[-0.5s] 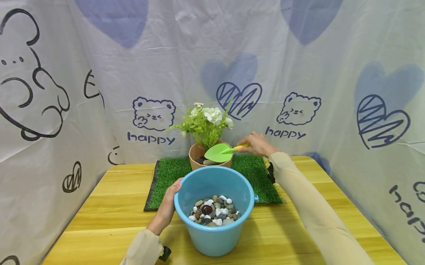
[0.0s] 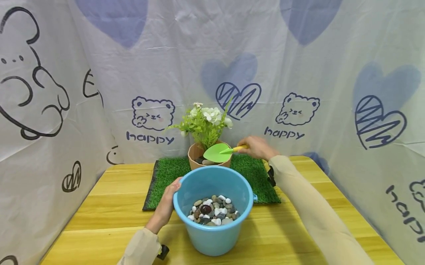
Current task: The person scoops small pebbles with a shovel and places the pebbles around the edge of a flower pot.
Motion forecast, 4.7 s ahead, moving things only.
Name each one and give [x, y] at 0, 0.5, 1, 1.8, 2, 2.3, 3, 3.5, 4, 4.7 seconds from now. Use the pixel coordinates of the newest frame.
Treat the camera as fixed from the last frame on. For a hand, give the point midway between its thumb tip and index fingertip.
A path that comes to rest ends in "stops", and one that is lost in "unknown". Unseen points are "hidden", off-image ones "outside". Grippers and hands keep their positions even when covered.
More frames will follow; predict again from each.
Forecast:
green shovel with yellow handle: [224, 152] [225, 151] [227, 152] [223, 165] [223, 165] [222, 168] [216, 178] [212, 183] [217, 191] [218, 196]
right hand: [234, 151] [236, 152] [240, 154] [236, 166] [235, 167] [235, 167] [231, 173] [226, 175] [227, 181] [224, 183]

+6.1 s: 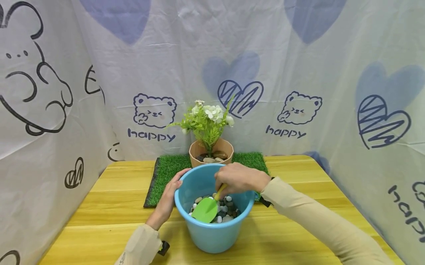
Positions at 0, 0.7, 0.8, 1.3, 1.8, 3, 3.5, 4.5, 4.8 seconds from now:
green shovel with yellow handle: [209, 206] [211, 201] [210, 201] [212, 195] [212, 195] [222, 174] [225, 166] [228, 154] [226, 154]
dark red pebble: [195, 214] [191, 213] [191, 212] [189, 206] [190, 205] [202, 179] [213, 168] [219, 154] [218, 154]
right hand: [218, 194] [220, 188] [220, 187] [222, 183] [222, 184] [235, 169] [238, 163] [239, 153] [236, 154]

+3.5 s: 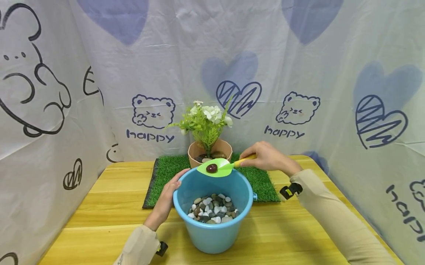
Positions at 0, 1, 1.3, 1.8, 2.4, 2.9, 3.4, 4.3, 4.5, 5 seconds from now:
green shovel with yellow handle: [223, 166] [227, 154] [225, 154] [220, 153] [218, 153] [216, 153] [214, 154] [218, 149] [217, 149] [214, 156]
dark red pebble: [212, 169] [218, 154] [216, 154] [212, 153] [209, 153] [208, 155] hidden hidden hidden hidden
right hand: [236, 163] [238, 153] [235, 154] [229, 154] [227, 154] [226, 153] [224, 153] [228, 152] [229, 153] [226, 158]

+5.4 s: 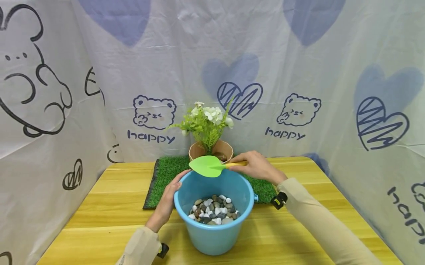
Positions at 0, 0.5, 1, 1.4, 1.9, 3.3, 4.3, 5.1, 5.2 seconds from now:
green shovel with yellow handle: [214, 166] [215, 178] [214, 185] [216, 194] [216, 195] [214, 200] [214, 209] [213, 205] [214, 204]
right hand: [227, 165] [228, 172] [228, 177] [227, 182] [228, 183] [226, 189] [220, 200] [221, 194] [222, 193]

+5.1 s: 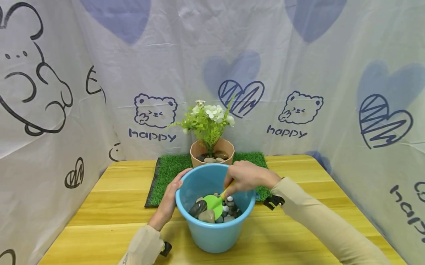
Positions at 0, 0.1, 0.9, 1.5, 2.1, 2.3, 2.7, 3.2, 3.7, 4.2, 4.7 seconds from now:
green shovel with yellow handle: [215, 204] [215, 203] [219, 205] [219, 196] [224, 189] [226, 186] [228, 184] [226, 183] [226, 183] [225, 182] [228, 175]
scoop of dark gray and tan pebbles: [203, 212] [203, 212] [206, 214] [203, 204] [208, 196] [211, 191] [214, 190] [212, 187] [211, 186] [211, 184] [213, 177]
right hand: [223, 193] [223, 191] [229, 193] [228, 186] [234, 180] [237, 178] [239, 177] [238, 177] [238, 178] [238, 176] [239, 172]

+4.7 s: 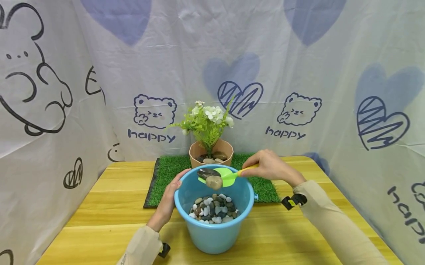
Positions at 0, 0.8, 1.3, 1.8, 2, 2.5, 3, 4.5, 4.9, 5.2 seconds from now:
green shovel with yellow handle: [226, 176] [229, 159] [227, 154] [224, 155] [224, 155] [218, 157] [218, 157] [214, 149] [219, 151] [224, 152]
scoop of dark gray and tan pebbles: [212, 178] [215, 157] [213, 152] [212, 154] [211, 155] [206, 156] [205, 158] hidden [204, 161] [204, 161]
right hand: [238, 172] [240, 159] [236, 154] [233, 155] [232, 156] [227, 157] [225, 156] [223, 149] [227, 148] [231, 147]

